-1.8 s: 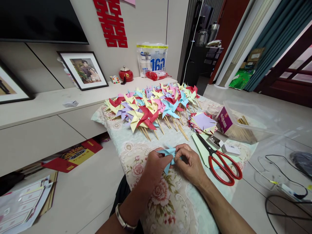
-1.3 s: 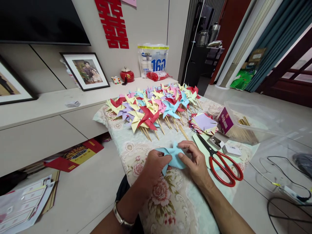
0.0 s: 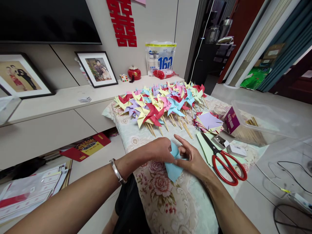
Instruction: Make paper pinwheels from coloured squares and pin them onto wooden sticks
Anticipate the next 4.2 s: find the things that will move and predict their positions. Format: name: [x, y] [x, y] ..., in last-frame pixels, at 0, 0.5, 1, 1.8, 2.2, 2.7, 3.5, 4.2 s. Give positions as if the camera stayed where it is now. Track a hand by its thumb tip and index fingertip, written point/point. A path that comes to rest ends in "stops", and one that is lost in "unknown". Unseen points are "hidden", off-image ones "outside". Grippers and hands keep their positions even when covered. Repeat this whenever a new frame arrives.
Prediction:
light blue paper pinwheel: [174, 161] [175, 160] [177, 153] [172, 149] [169, 146] [172, 149] [176, 147] [176, 147]
left hand: [172, 161]/[165, 158] [170, 159]/[168, 157] [176, 152]/[177, 152] unknown
right hand: [174, 162]/[174, 135] [176, 160]/[174, 137] [180, 153]/[183, 132] [183, 152]/[185, 137] [178, 159]/[173, 158] [181, 155]/[179, 157] [180, 155]/[179, 158] [180, 156]/[180, 160]

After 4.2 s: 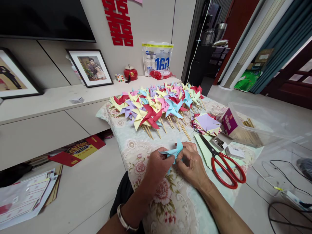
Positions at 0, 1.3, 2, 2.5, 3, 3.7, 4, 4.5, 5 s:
small open box of pins: [219, 143] [219, 143] [219, 143] [219, 143] [219, 143] [219, 137] [219, 136] [219, 136] [217, 137]
left hand: [174, 157]/[172, 159] [175, 151]/[172, 151] [175, 152]/[173, 152] [176, 151]/[173, 152] [177, 152]/[174, 154] stops
right hand: [179, 160]/[179, 164] [221, 140]/[219, 142] [221, 144]/[218, 145] [215, 139]/[213, 142] [242, 157]/[238, 153] [224, 143]/[221, 145] [224, 143]/[224, 149] [225, 146]/[221, 147] [226, 143]/[222, 147]

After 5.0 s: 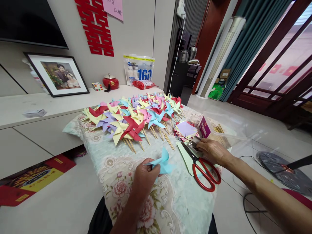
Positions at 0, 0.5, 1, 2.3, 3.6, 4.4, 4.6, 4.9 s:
light blue paper pinwheel: [163, 162] [163, 163] [163, 162] [154, 158] [155, 158] [153, 157] [155, 156] [156, 156]
left hand: [161, 165]/[158, 167] [160, 165]/[159, 167] [160, 165]/[158, 167] [154, 160]/[151, 160] [153, 160]/[150, 161] [154, 161]/[152, 163] [154, 161]/[152, 163] [157, 162]/[154, 165]
right hand: [204, 149]/[201, 152] [194, 147]/[195, 150] [194, 147]/[195, 150] [169, 152]/[169, 149] [175, 148]/[173, 146] [161, 164]/[159, 167] [159, 164]/[157, 168] [158, 163]/[158, 167]

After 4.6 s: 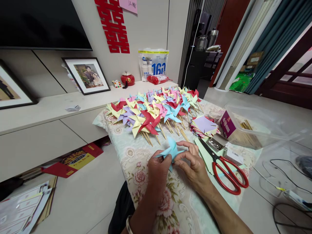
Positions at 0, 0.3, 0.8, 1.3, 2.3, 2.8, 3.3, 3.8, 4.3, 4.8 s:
left hand: [171, 155]/[169, 157] [174, 156]/[171, 159] [174, 156]/[172, 159] [175, 157]/[171, 160] [175, 158]/[172, 160] [176, 158]/[171, 160] [175, 158]/[171, 161] [175, 158]/[171, 161] [176, 158]/[172, 162] [178, 158]/[172, 159]
right hand: [176, 158]/[175, 162] [175, 157]/[175, 161] [176, 157]/[175, 159] [177, 157]/[175, 160] [176, 156]/[181, 138] [176, 156]/[180, 140] [176, 156]/[179, 142] [177, 156]/[179, 143] [177, 156]/[179, 144] [176, 156]/[178, 150]

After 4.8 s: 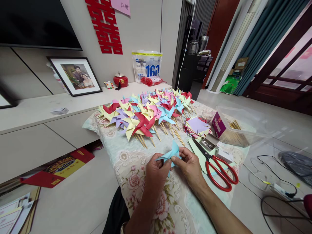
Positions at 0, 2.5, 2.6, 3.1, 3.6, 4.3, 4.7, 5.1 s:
light blue paper pinwheel: [172, 154] [175, 158] [175, 158] [174, 158] [173, 160] [171, 154] [172, 157] [176, 166]
wooden stick: hidden hidden hidden [234, 115] [178, 176] [168, 172] [164, 163] [160, 154]
left hand: [172, 159]/[167, 161] [174, 161]/[170, 162] [174, 161]/[170, 162] [173, 159]/[170, 160] [171, 160]/[168, 160] [171, 157]/[166, 158] [173, 161]/[170, 162] [155, 154]/[163, 157]

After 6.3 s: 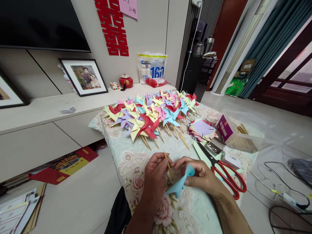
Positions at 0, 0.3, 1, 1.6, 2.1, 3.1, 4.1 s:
light blue paper pinwheel: [180, 183] [183, 171] [181, 175] stops
wooden stick: [169, 166] [176, 161] [181, 165] [181, 165] [180, 165] stops
left hand: [169, 158]/[168, 157] [177, 163]/[176, 162] [181, 167]/[180, 166] [180, 167]/[181, 167] [180, 167]/[181, 167] [179, 167]/[182, 168] [177, 168]/[180, 169]
right hand: [183, 183]/[182, 179] [185, 170]/[185, 169] [185, 168]/[184, 169] [187, 169]/[184, 169] [186, 169]/[183, 170] [186, 168]/[185, 171] [185, 168]/[181, 164]

